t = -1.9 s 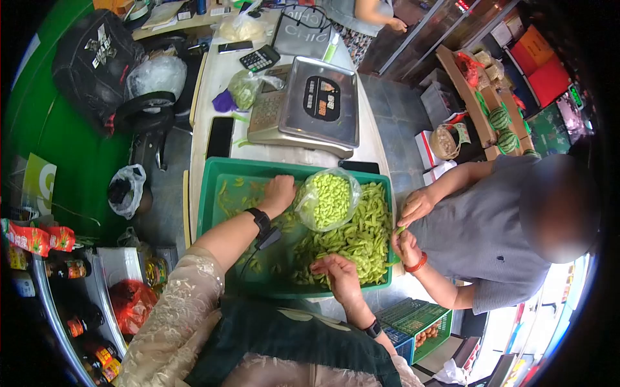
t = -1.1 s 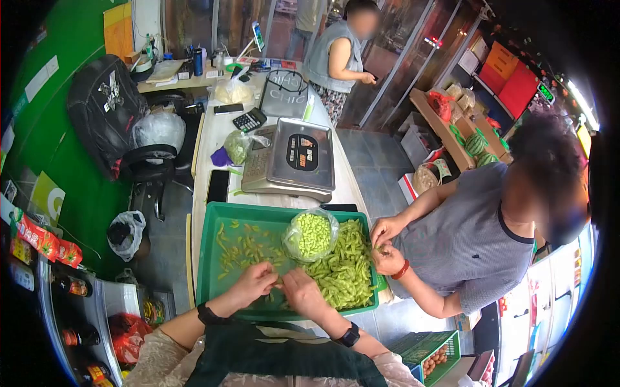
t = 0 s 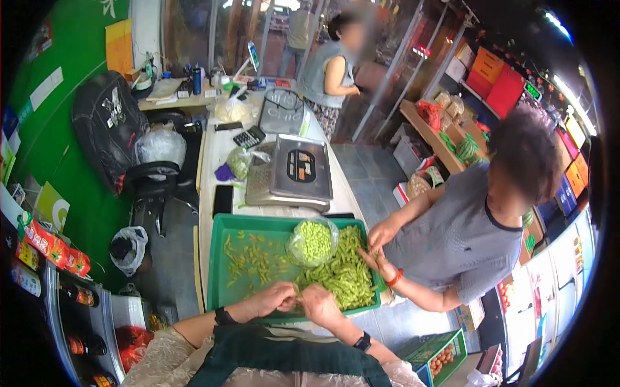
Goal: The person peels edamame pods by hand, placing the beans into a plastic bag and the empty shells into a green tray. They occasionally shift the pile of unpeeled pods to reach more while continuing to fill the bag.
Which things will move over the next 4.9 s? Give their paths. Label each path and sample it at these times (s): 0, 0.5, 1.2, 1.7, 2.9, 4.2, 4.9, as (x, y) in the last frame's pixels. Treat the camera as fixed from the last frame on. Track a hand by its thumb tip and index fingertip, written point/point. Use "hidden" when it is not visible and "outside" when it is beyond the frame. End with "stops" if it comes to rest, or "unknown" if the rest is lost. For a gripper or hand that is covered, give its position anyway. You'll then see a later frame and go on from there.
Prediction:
left hand: (294, 293)/(290, 300) (296, 288)/(297, 294) (301, 297)/(292, 301) (314, 299)/(318, 298) (311, 295)/(312, 295) (298, 284)/(294, 287) (308, 283)/(310, 281)
right hand: (301, 299)/(305, 300) (298, 294)/(301, 298) (307, 298)/(301, 308) (337, 292)/(334, 296) (328, 291)/(325, 294) (311, 277)/(310, 298) (315, 274)/(307, 293)

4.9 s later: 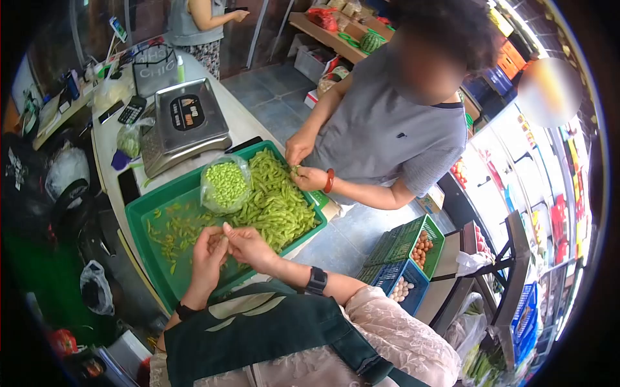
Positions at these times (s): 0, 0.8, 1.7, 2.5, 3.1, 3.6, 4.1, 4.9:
green edamame pod: (226, 235) (226, 235) (228, 234) (204, 246) (208, 251) (208, 241) (209, 244) (212, 236)
left hand: (224, 239)/(227, 234) (224, 243)/(223, 237) (226, 235)/(226, 231) (202, 250)/(199, 246) (205, 255)/(203, 250) (206, 247)/(203, 240) (204, 248)/(204, 240) (211, 240)/(209, 238)
right hand: (228, 225)/(230, 250) (230, 228)/(230, 245) (233, 223)/(230, 237) (207, 234)/(205, 251) (208, 239)/(209, 255) (211, 227)/(212, 250) (210, 227)/(215, 248) (217, 223)/(219, 245)

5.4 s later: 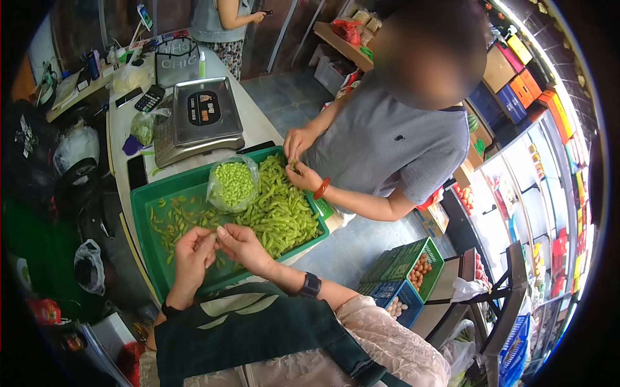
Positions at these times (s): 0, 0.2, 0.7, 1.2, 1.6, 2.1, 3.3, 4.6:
green edamame pod: (216, 238) (218, 236) (215, 237) (216, 237) (219, 241) (223, 237) (262, 225) (265, 224)
left hand: (211, 235)/(213, 238) (213, 238)/(215, 238) (212, 243)/(211, 242) (212, 241)/(211, 239) (214, 245)/(211, 243) (218, 241)/(216, 240) (260, 222)/(258, 221) (261, 218)/(263, 222)
right hand: (219, 229)/(221, 245) (221, 227)/(219, 243) (218, 229)/(220, 249) (223, 225)/(225, 249) (223, 227)/(231, 251) (227, 227)/(232, 247) (269, 227)/(264, 233) (274, 226)/(270, 225)

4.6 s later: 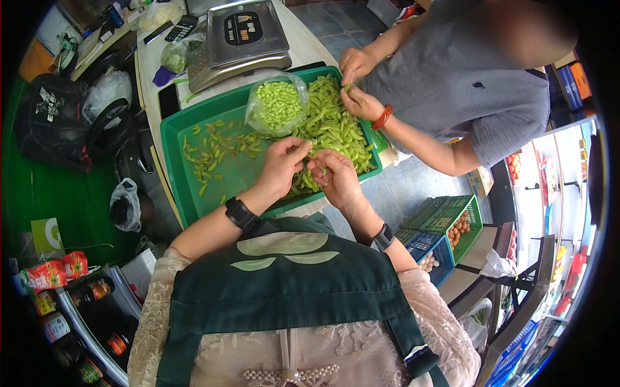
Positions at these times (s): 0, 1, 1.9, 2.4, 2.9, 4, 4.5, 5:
green edamame pod: hidden hidden (288, 155) (287, 160) (287, 158) (282, 160) stops
left hand: (307, 143)/(309, 148) (266, 132)/(302, 139) (277, 152)/(284, 157) (282, 165)/(282, 153) (282, 168)/(283, 158) (273, 165)/(281, 155) stops
right hand: (323, 155)/(317, 153) (294, 162)/(295, 152) (292, 163)/(289, 148) (290, 161)/(290, 158) (292, 154)/(287, 160) (285, 166)/(294, 161) (284, 169)/(298, 170) (280, 168)/(290, 167)

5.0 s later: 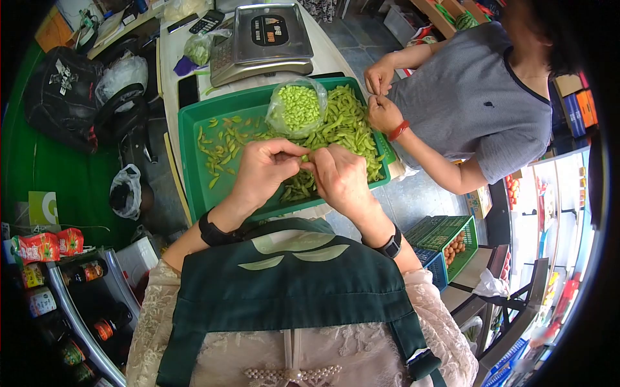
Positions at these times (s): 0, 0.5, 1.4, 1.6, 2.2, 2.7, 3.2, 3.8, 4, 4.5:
green edamame pod: (305, 158) (305, 157) (313, 159) (314, 159) (313, 160) (313, 160) (316, 165) hidden hidden hidden
left hand: (297, 163)/(307, 153) (294, 163)/(305, 156) (308, 162)/(307, 161) (309, 161)/(309, 159) (307, 165)/(306, 163) (313, 166)/(312, 166) (311, 162)/(312, 161) (272, 166)/(271, 164) (238, 145)/(236, 141) (240, 132)/(238, 130)
right hand: (307, 163)/(317, 163) (306, 165)/(315, 162) (320, 154)/(315, 168) (320, 155)/(314, 167) (318, 153)/(316, 171) (316, 157)/(316, 167) (330, 164)/(323, 165) (332, 163)/(330, 179) (321, 163)/(320, 179) (301, 163)/(302, 178)

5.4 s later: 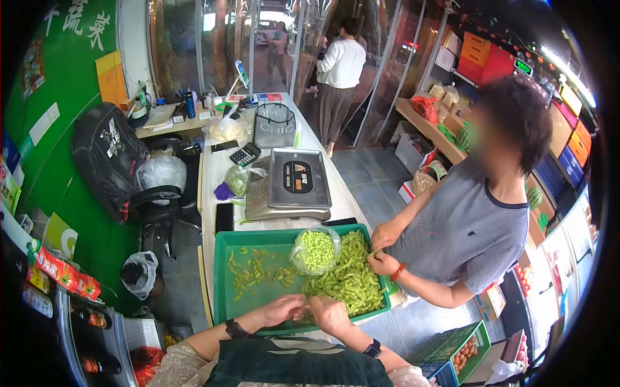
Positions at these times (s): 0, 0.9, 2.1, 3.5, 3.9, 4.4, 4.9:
small edamame pod: (307, 306) (325, 306) hidden hidden hidden hidden hidden
small edamame pod: hidden hidden hidden (312, 302) (313, 306) (321, 300) (327, 304)
left hand: (302, 301)/(304, 307) (324, 301)/(323, 307) (276, 276)/(273, 273) (309, 301)/(308, 310) (309, 302)/(312, 308) (319, 297)/(318, 306) (326, 303)/(322, 308)
right hand: (310, 307)/(317, 308) (328, 303)/(324, 313) (332, 299)/(326, 304) (314, 308)/(321, 307) (314, 307)/(323, 309) (324, 301)/(325, 310) (332, 303)/(331, 310)

